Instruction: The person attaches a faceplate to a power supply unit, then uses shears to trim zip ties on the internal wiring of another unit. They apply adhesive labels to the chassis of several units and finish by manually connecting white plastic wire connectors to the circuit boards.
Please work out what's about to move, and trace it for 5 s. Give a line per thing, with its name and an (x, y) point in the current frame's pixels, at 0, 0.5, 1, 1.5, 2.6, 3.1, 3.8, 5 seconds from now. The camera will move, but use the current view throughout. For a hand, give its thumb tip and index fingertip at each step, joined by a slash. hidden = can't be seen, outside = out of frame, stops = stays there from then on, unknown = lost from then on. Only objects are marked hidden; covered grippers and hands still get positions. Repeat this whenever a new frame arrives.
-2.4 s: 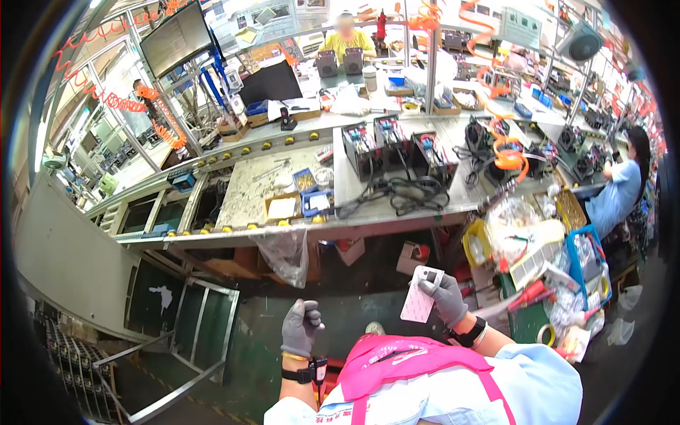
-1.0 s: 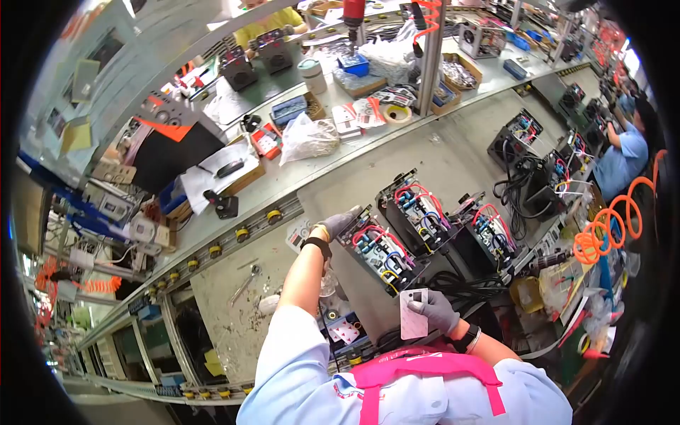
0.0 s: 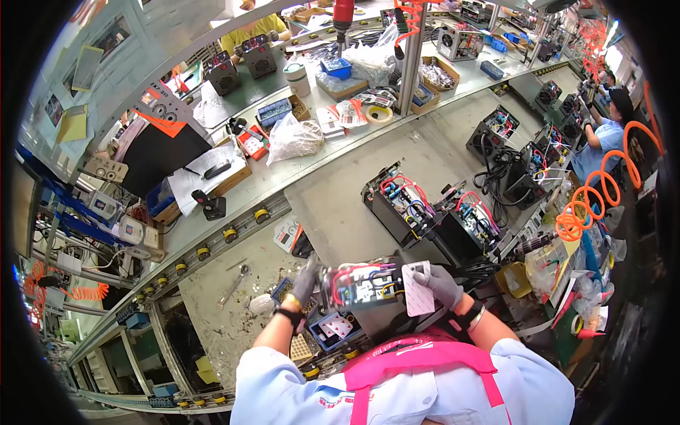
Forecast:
gray ZX7-315 faceplate label: (419, 288) (375, 259) (372, 238) (428, 346) (412, 401) (412, 406) (393, 400) (400, 360)
open black power supply unit: (363, 286) (354, 303) (373, 291) stops
left hand: (312, 258)/(326, 267) (335, 341)/(323, 324) (384, 333)/(365, 329) (391, 333)/(375, 334) (402, 393)/(414, 391) (404, 394)/(413, 394) (383, 391)/(388, 389) (389, 386)/(384, 379)
right hand: (416, 274)/(406, 275) (363, 248)/(358, 253) (366, 226)/(360, 228) (422, 339)/(414, 337) (419, 403)/(415, 392) (414, 408)/(414, 395) (394, 408)/(391, 388) (419, 367)/(418, 361)

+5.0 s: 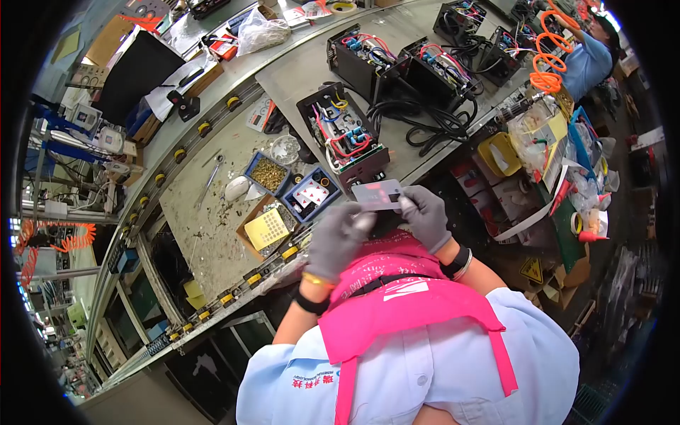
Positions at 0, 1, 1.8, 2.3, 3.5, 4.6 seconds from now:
gray ZX7-315 faceplate label: (377, 194) (372, 192) (367, 171) stops
left hand: (365, 217)/(358, 210) (356, 215)/(362, 206) (352, 187)/(352, 185) (351, 186)/(352, 182) stops
right hand: (401, 202)/(400, 196) (401, 184)/(395, 183) (390, 164)/(389, 167) (389, 162)/(388, 166) stops

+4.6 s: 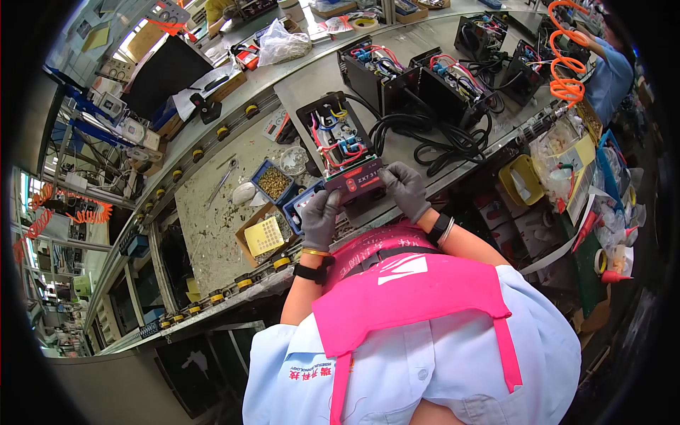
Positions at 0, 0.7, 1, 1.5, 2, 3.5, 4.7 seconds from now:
gray ZX7-315 faceplate label: (356, 182) (355, 180) (354, 179) (355, 178) (354, 178) (354, 176) (324, 125)
open black power supply unit: (340, 145) (340, 145) (340, 145) (340, 145) (340, 145) (340, 147) (326, 129)
left hand: (337, 193)/(341, 194) (338, 193)/(337, 197) (338, 192)/(333, 196) (337, 192)/(334, 195) (341, 191)/(327, 200) (351, 184)/(334, 180) (320, 157)/(308, 160)
right hand: (381, 172)/(383, 179) (380, 170)/(383, 179) (379, 170)/(383, 178) (378, 172)/(382, 178) (379, 173)/(386, 177) (383, 192)/(382, 178) (349, 133)/(357, 146)

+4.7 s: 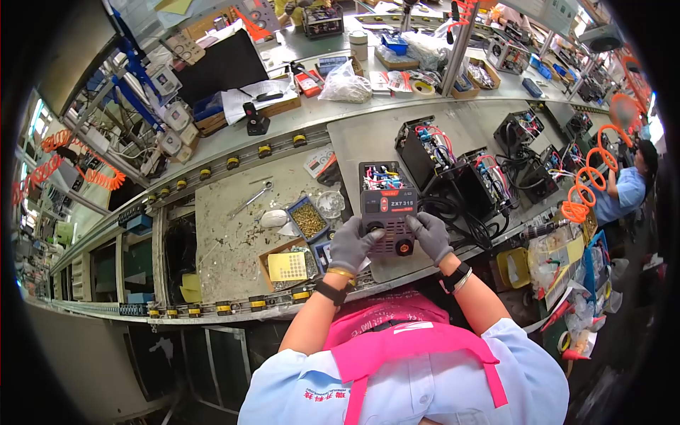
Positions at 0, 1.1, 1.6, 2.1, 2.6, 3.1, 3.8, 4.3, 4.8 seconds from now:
gray ZX7-315 faceplate label: (390, 203) (388, 198) (376, 214) hidden hidden hidden (387, 200) (390, 185) (390, 185)
open black power supply unit: (387, 204) (397, 205) (394, 193) (390, 189) (386, 185) (384, 185) (390, 178) (392, 189) (391, 188)
right hand: (408, 218)/(409, 226) (507, 196)/(522, 188) (508, 209)/(505, 208) unknown

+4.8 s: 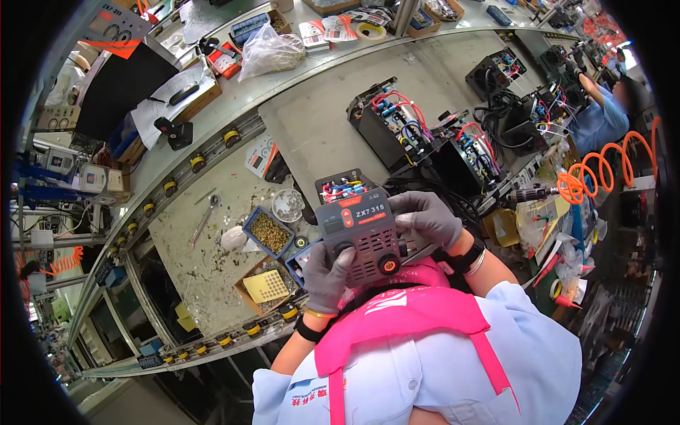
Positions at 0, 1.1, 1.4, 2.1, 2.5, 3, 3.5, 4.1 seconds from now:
right hand: (398, 218)/(387, 204) (398, 217)/(386, 203) (398, 218)/(386, 204) (396, 215)/(386, 205) (393, 189)/(380, 185) (390, 190)/(377, 187) (384, 189)/(373, 188) (385, 200)/(373, 185)

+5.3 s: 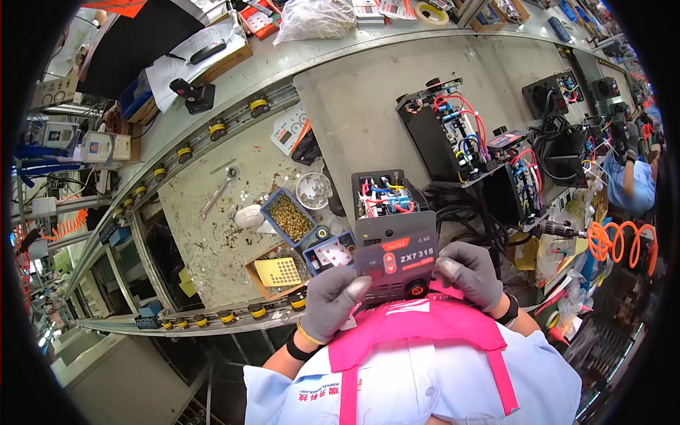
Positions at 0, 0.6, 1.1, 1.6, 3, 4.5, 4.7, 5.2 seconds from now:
gray ZX7-315 faceplate label: (396, 257) (397, 234) stops
left hand: (364, 284)/(363, 287) (365, 253)/(363, 263) (366, 250)/(362, 260) (365, 249)/(360, 258) (367, 247)/(359, 259) (373, 249)/(368, 243) (368, 250)/(366, 244) (351, 267)/(355, 256)
right hand: (440, 263)/(438, 268) (434, 248)/(436, 255) (433, 246)/(436, 255) (432, 245)/(435, 253) (431, 241)/(433, 247) (429, 241)/(434, 250) (428, 244)/(437, 251) (433, 236)/(431, 219)

